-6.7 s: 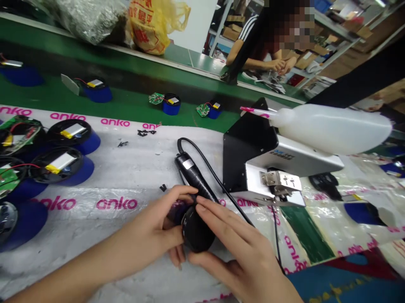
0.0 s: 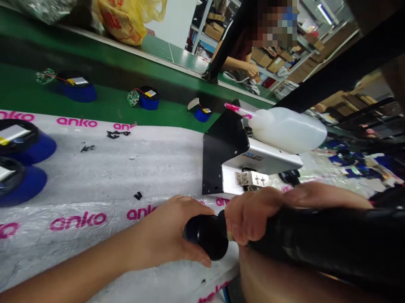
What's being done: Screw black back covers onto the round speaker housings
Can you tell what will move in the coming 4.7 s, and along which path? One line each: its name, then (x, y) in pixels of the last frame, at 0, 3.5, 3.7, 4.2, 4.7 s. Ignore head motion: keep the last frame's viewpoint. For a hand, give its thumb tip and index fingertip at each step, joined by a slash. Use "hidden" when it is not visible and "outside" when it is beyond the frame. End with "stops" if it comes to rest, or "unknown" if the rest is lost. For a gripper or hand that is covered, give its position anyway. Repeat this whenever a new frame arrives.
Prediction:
white glue bottle with pink nozzle: (286, 130) (276, 236) (278, 232) (303, 165) (321, 118)
left hand: (220, 269)/(218, 236) (166, 252)/(179, 210) (167, 252)/(181, 209) (165, 256)/(180, 207) (163, 253)/(180, 208)

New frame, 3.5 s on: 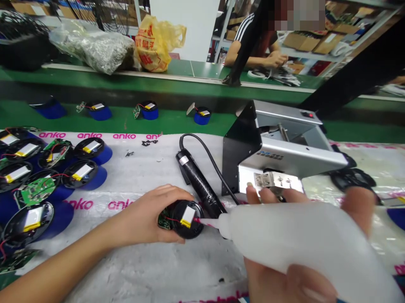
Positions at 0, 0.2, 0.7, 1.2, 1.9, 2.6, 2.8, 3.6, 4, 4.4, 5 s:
white glue bottle with pink nozzle: (304, 244) (309, 243) (347, 166) (377, 105) (354, 115) (325, 128) stops
round blue speaker housing: (186, 219) (186, 220) (186, 219) (185, 218) (186, 212) (186, 212) (186, 212) (186, 212) (186, 212) (186, 212) (191, 211)
round circuit board with grey backing: (166, 219) (165, 220) (164, 220) (164, 216) (164, 217) (175, 204) (184, 206) (179, 214) (182, 210) (186, 205) (207, 224)
left hand: (184, 241)/(195, 205) (185, 241)/(197, 205) (183, 244)/(196, 203) (182, 242)/(197, 204) (139, 160)/(143, 158) (160, 179)/(162, 175) (171, 199)/(167, 194) (168, 208)/(168, 200) (175, 207)/(174, 201) (181, 206)/(175, 192) (182, 226)/(194, 199)
right hand: (308, 261)/(358, 192) (325, 253)/(332, 205) unknown

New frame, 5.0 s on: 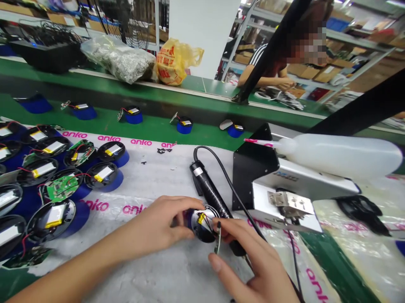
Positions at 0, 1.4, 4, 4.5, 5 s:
round blue speaker housing: (204, 223) (198, 223) (202, 226) (203, 234) (204, 234)
round circuit board with grey backing: (218, 237) (201, 226) (196, 223) (202, 233) (205, 235)
round black back cover: hidden hidden outside (239, 249) (233, 243)
left hand: (197, 237)/(210, 211) (204, 212)/(209, 205) (224, 229)/(204, 215) (211, 232)/(210, 218) (212, 231)/(212, 221)
right hand: (216, 249)/(216, 222) (211, 235)/(202, 220) outside (235, 268)/(245, 229) (227, 269)/(228, 234)

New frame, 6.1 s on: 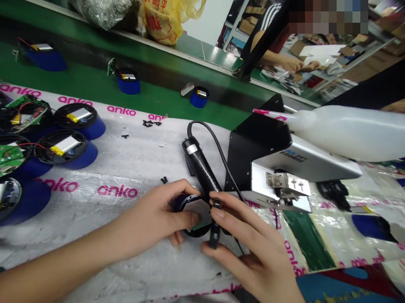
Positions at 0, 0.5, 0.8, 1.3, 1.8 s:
round blue speaker housing: (193, 215) (183, 214) (183, 214) (181, 213) (189, 217)
round black back cover: (215, 224) (194, 219) stops
left hand: (203, 214)/(203, 203) (180, 217)/(198, 195) (179, 217)/(198, 196) (177, 228)/(200, 200) (204, 222)/(208, 200)
right hand: (208, 241)/(208, 212) (195, 238)/(193, 201) (198, 233)/(194, 200) (198, 231)/(194, 197) (204, 234)/(203, 197)

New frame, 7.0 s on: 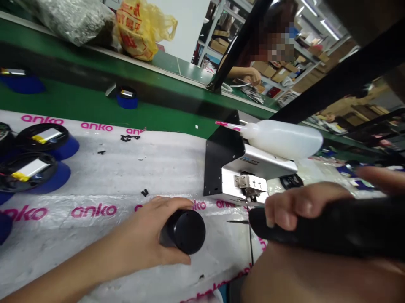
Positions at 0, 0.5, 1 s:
black electric screwdriver: (335, 227) (307, 231) (273, 236)
left hand: (188, 256)/(195, 209) (192, 268)/(197, 216) (192, 269)/(195, 210)

